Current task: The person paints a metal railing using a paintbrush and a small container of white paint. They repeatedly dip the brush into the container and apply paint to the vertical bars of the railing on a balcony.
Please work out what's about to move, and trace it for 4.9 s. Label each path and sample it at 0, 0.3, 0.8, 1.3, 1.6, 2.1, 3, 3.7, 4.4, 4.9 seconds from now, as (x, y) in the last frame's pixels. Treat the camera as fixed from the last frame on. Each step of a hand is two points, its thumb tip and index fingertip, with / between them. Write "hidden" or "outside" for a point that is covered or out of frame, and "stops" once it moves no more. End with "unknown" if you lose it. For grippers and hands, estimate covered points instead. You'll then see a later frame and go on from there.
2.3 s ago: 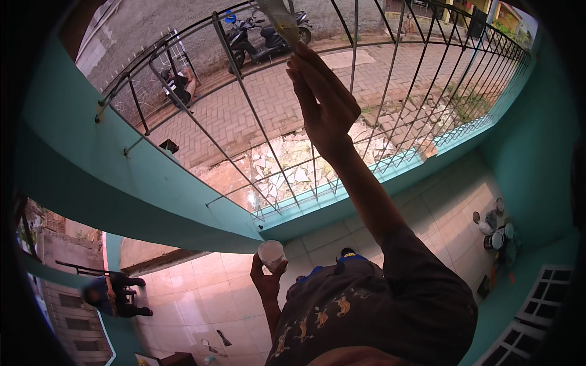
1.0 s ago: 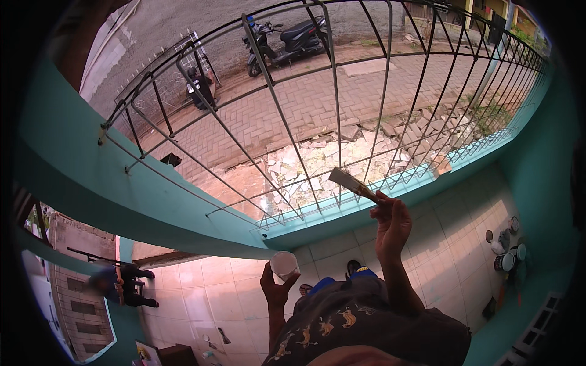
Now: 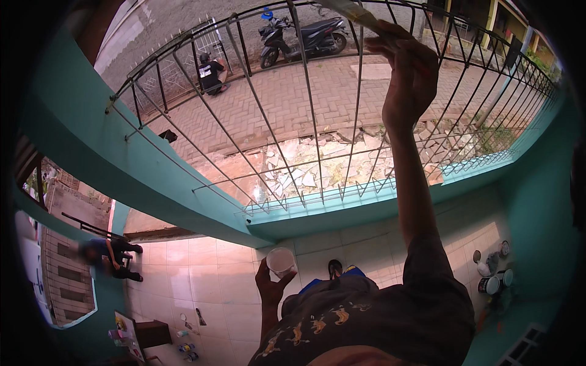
flat paintbrush: (359, 15) outside (346, 6) (340, 8) (351, 8) (350, 16) (356, 34) (354, 25) (357, 33) (369, 13)
small white plastic paint cup: (281, 263) (271, 273) (263, 284) (271, 283) (282, 270) (296, 259) (293, 256) stops
left hand: (297, 272)/(277, 257) (287, 283)/(267, 268) (277, 293)/(259, 277) (286, 292)/(266, 276) (298, 279)/(277, 266) (312, 268)/(290, 255) (310, 265)/(289, 251) stops
right hand: (403, 52)/(399, 38) (406, 23)/(398, 11) (406, 24)/(396, 16) (394, 25)/(388, 17) (401, 34)/(399, 22) (383, 45)/(374, 39) (371, 69)/(384, 59) (353, 63)/(361, 49) (360, 64)/(369, 51) (371, 37)/(378, 25)

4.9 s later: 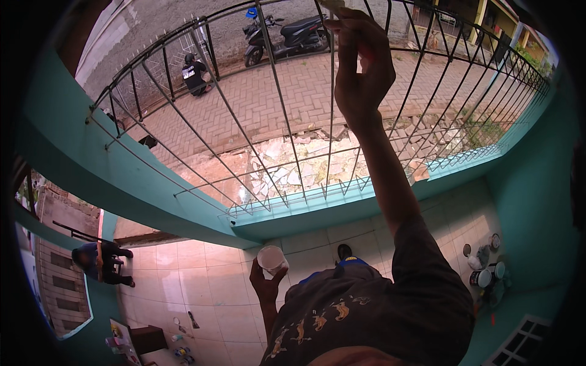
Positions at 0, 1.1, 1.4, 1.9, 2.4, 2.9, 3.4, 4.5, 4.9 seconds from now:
flat paintbrush: (335, 6) (337, 5) (320, 21) (330, 5) (316, 13) (303, 22) (304, 22) (300, 28) (312, 22)
right hand: (339, 32)/(345, 19) (338, 37)/(343, 24) (321, 62)/(329, 47) (346, 30)/(348, 17) (359, 1)/outside (316, 55)/(319, 40) (326, 59)/(327, 47) (329, 55)/(328, 43) (342, 16)/(337, 5)

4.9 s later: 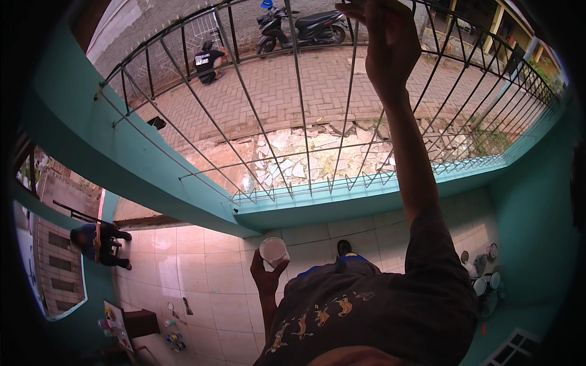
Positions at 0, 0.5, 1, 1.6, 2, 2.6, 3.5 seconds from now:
flat paintbrush: (340, 14) (357, 9) (374, 5) (335, 7) (332, 5) (327, 16) (340, 3)
right hand: (372, 11)/(367, 0) (389, 11)/(382, 1) (409, 26)/(402, 13) (364, 33)/(366, 22) (378, 32)/(366, 22) (368, 38)/(360, 22) (385, 33)/(380, 22)

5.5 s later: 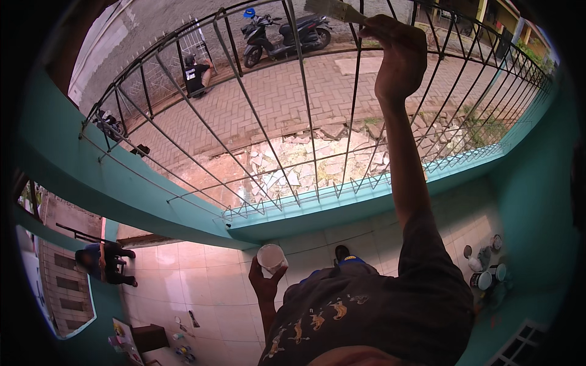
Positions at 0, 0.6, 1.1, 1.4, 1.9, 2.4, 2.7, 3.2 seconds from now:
flat paintbrush: (346, 13) (354, 13) (362, 13) (360, 12) (356, 12) (353, 12) (346, 18) (362, 11)
right hand: (403, 40)/(394, 28) (403, 3)/outside (405, 13)/(393, 5) (407, 12)/(393, 5) (425, 22)/(414, 9) (390, 45)/(383, 35) (394, 45)/(386, 35) (403, 41)/(394, 30)

